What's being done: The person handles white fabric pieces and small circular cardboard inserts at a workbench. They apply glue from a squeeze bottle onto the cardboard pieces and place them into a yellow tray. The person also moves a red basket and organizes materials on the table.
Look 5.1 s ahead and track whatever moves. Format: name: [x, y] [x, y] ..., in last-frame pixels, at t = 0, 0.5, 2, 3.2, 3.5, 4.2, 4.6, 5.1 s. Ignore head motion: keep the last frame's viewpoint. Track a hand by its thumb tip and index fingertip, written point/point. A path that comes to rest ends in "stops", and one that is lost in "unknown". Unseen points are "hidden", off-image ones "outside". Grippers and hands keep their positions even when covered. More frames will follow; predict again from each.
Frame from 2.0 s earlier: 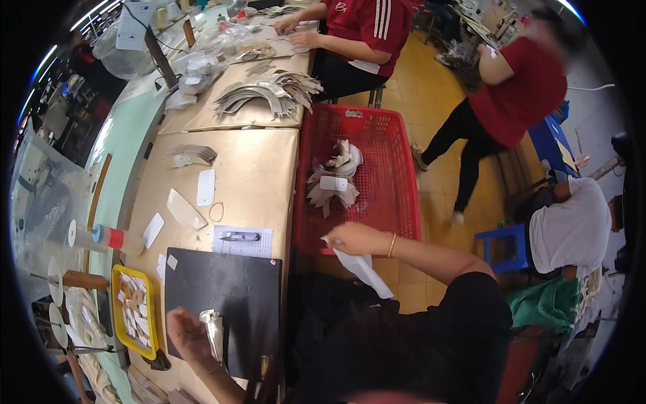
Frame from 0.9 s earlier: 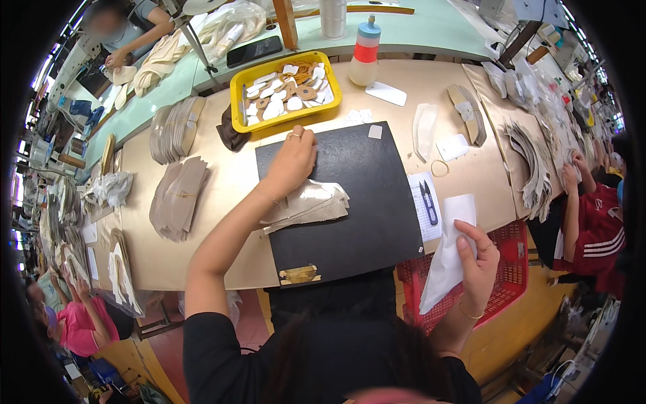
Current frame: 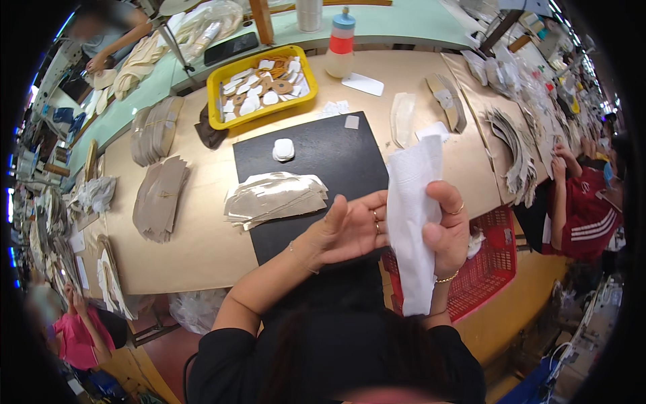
white paper tissue: [414, 217] [426, 379] [461, 315] [345, 174] [302, 176] [266, 204] [240, 214] outside
left hand: [338, 192]/[406, 192] [344, 393]/[377, 317] outside/[501, 326] [326, 224]/[313, 155] [310, 210]/[294, 151] [232, 228]/[218, 149] [173, 277]/[156, 186] unknown
right hand: [423, 237]/[415, 187] [480, 401]/[516, 395] [492, 294]/[483, 245] [378, 219]/[449, 148] [355, 222]/[356, 172] [319, 230]/[342, 141] [334, 219]/[336, 196] [348, 359]/[340, 315]

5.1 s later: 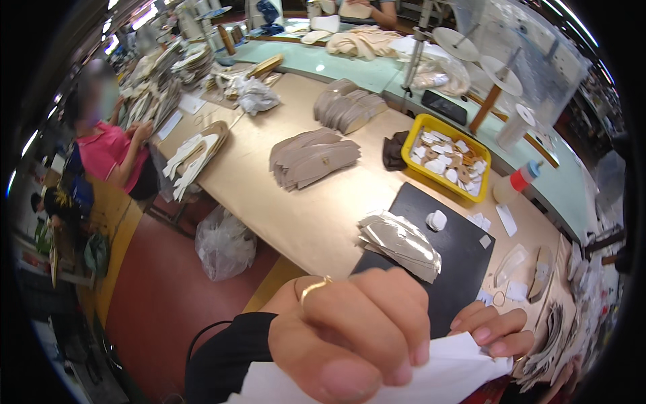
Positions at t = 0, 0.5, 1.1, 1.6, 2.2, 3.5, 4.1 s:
white paper tissue: [434, 372] outside hidden hidden hidden [534, 356] [529, 361]
left hand: [259, 391]/[326, 403] [501, 395]/[513, 394] outside outside outside/[526, 403] [536, 326]/[555, 295] [511, 365]/[542, 350]
right hand: [477, 375]/[493, 347] outside unknown

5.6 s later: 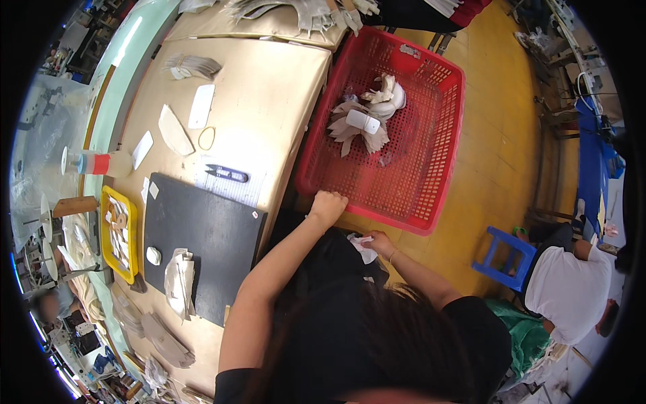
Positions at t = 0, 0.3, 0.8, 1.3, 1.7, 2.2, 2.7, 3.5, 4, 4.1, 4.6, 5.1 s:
stack of small round cardboard inserts: [153, 256] [153, 256] [153, 256] [153, 256] [153, 256] [153, 256] [166, 267] [196, 289] [209, 305] [199, 303] [179, 299] [168, 290]
small white round insert: hidden hidden hidden hidden hidden hidden hidden [155, 260] [155, 260] [155, 260] [170, 255] hidden
left hand: [338, 206]/[338, 202] [344, 196]/[344, 192] [345, 177]/[349, 172] [338, 204]/[340, 200] [343, 216]/[344, 201] [222, 284]/[224, 264] [172, 256]/[167, 245] [190, 289]/[184, 271] [195, 298]/[199, 284] [187, 299]/[187, 285] [163, 300]/[160, 290] [155, 291]/[157, 278]
right hand: [362, 244]/[362, 239] [361, 227]/[359, 228] [361, 190]/[354, 185] [337, 227]/[341, 222] [350, 235]/[348, 232] [304, 248]/[314, 239] [238, 267]/[229, 252] [206, 299]/[181, 277] [201, 297]/[185, 283] [183, 287]/[170, 275] [176, 254]/[166, 250] [150, 283]/[146, 282]

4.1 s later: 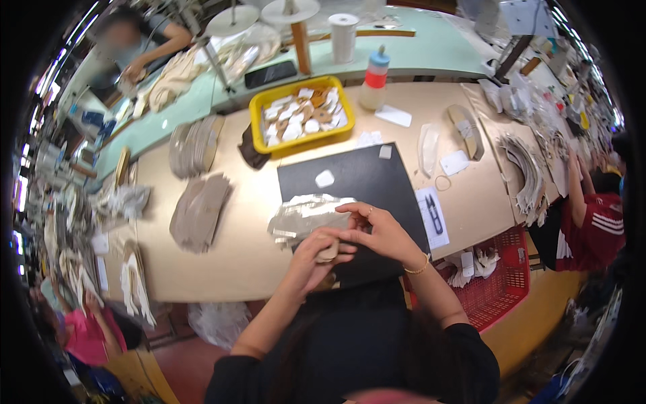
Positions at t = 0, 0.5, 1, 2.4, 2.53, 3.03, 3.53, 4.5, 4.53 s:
stack of small round cardboard inserts: [327, 250] [288, 218] [303, 206] [334, 196] [336, 194] [337, 192] [337, 190] [326, 197] [326, 197]
glue squeeze bottle with blue cap and red band: [374, 81] [374, 81] [374, 81] [379, 82] [380, 84] [439, 107] [448, 173] [458, 186] [461, 184]
left hand: [326, 238]/[336, 230] [282, 203]/[291, 194] [288, 189]/[305, 187] [330, 180]/[339, 179] [330, 178]/[340, 177] [331, 176]/[341, 176] [331, 175]/[340, 175] [322, 182]/[334, 180] [322, 182]/[334, 180]
right hand: [345, 231]/[340, 210] [323, 190]/[322, 179] [320, 191]/[317, 185] [401, 61]/[382, 75] [401, 61]/[381, 73] [435, 127]/[451, 103] [423, 182]/[435, 160] [427, 187]/[443, 174] [432, 183]/[449, 172]

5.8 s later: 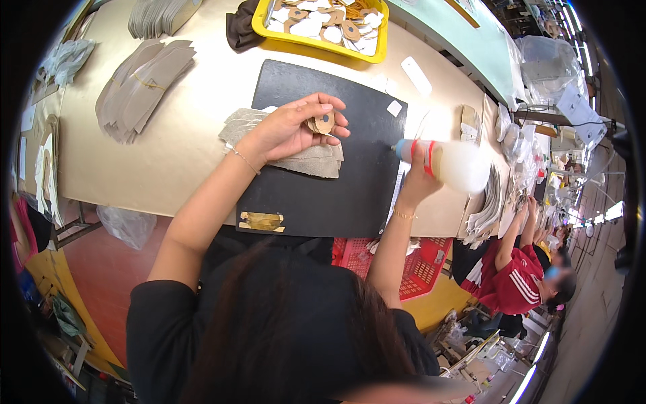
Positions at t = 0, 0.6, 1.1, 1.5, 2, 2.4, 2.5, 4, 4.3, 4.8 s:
stack of small round cardboard inserts: [321, 122] [320, 122] [319, 122] [326, 140] [410, 168] [413, 171] [414, 171] [402, 175] [401, 176] [397, 178]
glue squeeze bottle with blue cap and red band: [442, 162] [444, 154] [452, 150] [466, 158] [463, 152] [463, 159] [465, 160] [476, 188] [467, 180] [472, 184]
right hand: [418, 143]/[439, 144] [420, 135]/[441, 138] [441, 128]/[450, 133] [489, 173]/[468, 143] [489, 166]/[464, 132] [487, 174]/[462, 138] [487, 174]/[460, 139] [493, 206]/[473, 162] [487, 195]/[463, 156] [491, 201]/[469, 160]

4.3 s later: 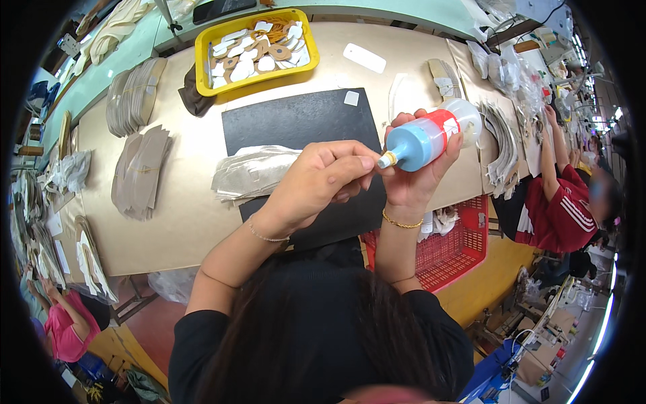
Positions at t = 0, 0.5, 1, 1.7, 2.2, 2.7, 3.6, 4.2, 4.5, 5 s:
stack of small round cardboard inserts: [341, 163] [338, 166] [339, 166] [338, 164] [338, 169] [331, 168] [343, 175] [351, 180] [355, 182] [362, 185]
glue squeeze bottle with blue cap and red band: [436, 132] [441, 134] [440, 137] [437, 141] [414, 134] [416, 134] [456, 141] [464, 139] [458, 139] [459, 141]
left hand: [371, 159]/[379, 176] [375, 165]/[375, 177] [377, 162]/[373, 171] [367, 164]/[366, 171] [367, 165]/[369, 177] [365, 172]/[360, 177] [367, 204]/[351, 208] [388, 194]/[384, 187] [408, 170]/[418, 177] [390, 157]/[388, 174]
right hand: [464, 138]/[421, 111] [470, 142]/[427, 111] [468, 143]/[428, 113] [460, 146]/[424, 119] [445, 135]/[401, 118] [444, 135]/[402, 119] [477, 146]/[447, 124] [489, 147]/[458, 123] [482, 143]/[446, 120] [484, 151]/[445, 119]

